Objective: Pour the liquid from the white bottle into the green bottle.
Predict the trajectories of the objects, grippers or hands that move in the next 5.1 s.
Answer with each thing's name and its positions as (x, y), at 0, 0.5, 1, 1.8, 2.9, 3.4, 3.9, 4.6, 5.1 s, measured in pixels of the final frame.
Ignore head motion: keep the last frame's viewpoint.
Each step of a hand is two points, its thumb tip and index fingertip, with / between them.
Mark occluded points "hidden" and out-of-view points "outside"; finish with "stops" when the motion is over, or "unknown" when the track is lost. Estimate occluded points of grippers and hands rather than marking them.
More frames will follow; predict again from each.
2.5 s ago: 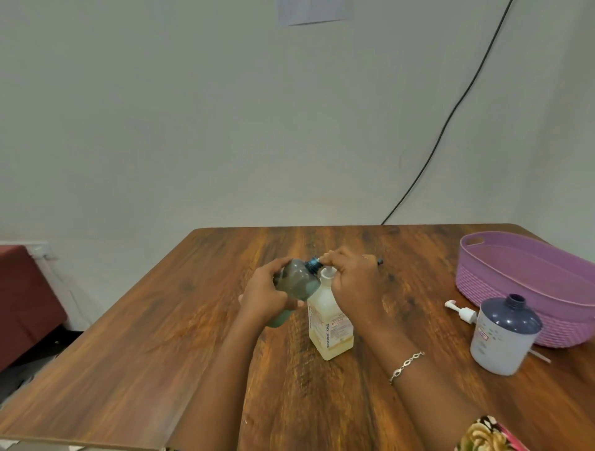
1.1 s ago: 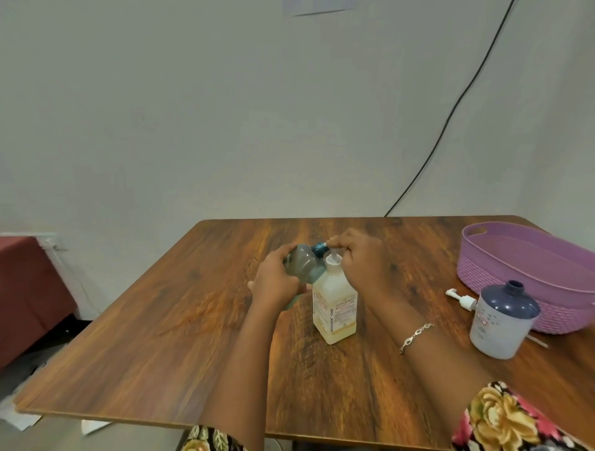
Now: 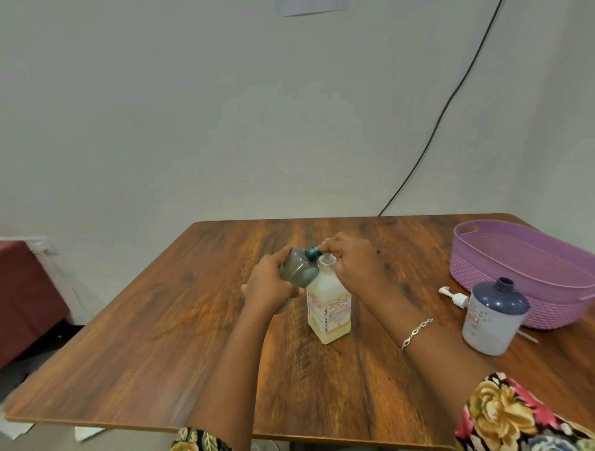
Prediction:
right hand: (331, 255)/(319, 247) (330, 253)/(320, 246) (333, 251)/(320, 245) (335, 237)/(317, 238) (335, 245)/(321, 248) (334, 243)/(319, 244) (334, 243)/(319, 244) (335, 238)/(317, 235) (334, 238)/(315, 234)

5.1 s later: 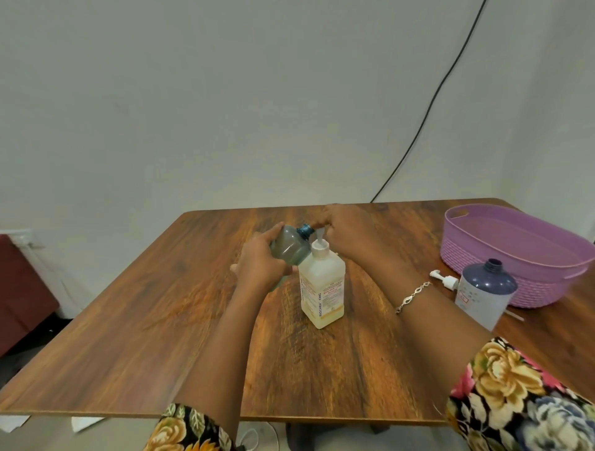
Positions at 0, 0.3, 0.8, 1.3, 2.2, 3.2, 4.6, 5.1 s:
green translucent pump bottle: (286, 250) (287, 260) stops
left hand: (296, 267)/(280, 220) (299, 276)/(282, 229) (298, 278)/(281, 230) stops
right hand: (326, 224)/(307, 220) (325, 231)/(309, 230) (322, 237)/(311, 230) (322, 232)/(308, 227) (327, 238)/(313, 237) stops

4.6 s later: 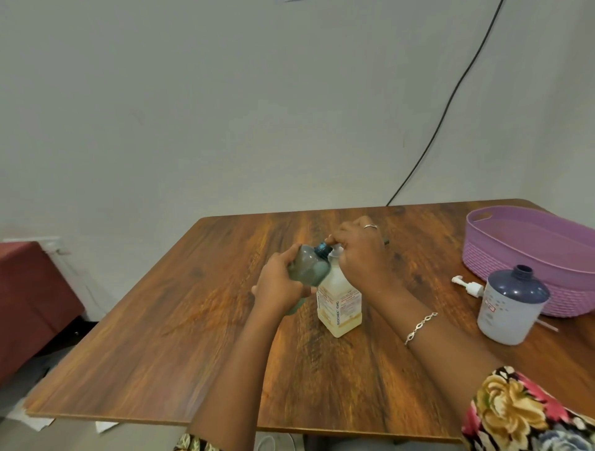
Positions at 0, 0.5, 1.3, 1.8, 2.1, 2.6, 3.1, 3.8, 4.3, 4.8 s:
left hand: (317, 289)/(297, 240) (317, 288)/(295, 240) (317, 282)/(295, 234) (317, 279)/(294, 233) (314, 287)/(295, 239) (314, 290)/(296, 240) (311, 287)/(295, 237) (316, 277)/(298, 228) stops
right hand: (347, 246)/(331, 247) (343, 246)/(329, 242) (347, 239)/(327, 231) (344, 233)/(325, 229) (345, 244)/(328, 240) (344, 245)/(328, 243) (345, 249)/(328, 243) (344, 230)/(329, 232) stops

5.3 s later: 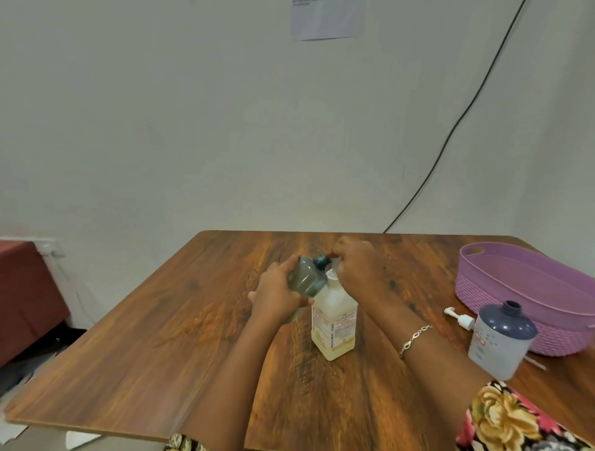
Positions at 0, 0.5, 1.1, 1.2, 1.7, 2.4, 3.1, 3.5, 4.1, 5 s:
green translucent pump bottle: (303, 282) (302, 281) (304, 289) (303, 293) (303, 293) (303, 286) (302, 295) (303, 291) (296, 295) (297, 297)
left hand: (314, 299)/(295, 250) (310, 299)/(294, 250) (314, 307)/(298, 257) (314, 312)/(295, 262) (316, 312)/(296, 263) (318, 302)/(294, 255) (317, 311)/(295, 263) (316, 309)/(296, 259) (311, 310)/(290, 274) (312, 314)/(290, 275)
right hand: (342, 257)/(326, 256) (341, 259)/(326, 258) (343, 265)/(330, 263) (341, 274)/(328, 273) (340, 269)/(328, 270) (342, 261)/(326, 256) (341, 269)/(326, 264) (339, 266)/(326, 261) (339, 266)/(326, 262) (338, 271)/(324, 265)

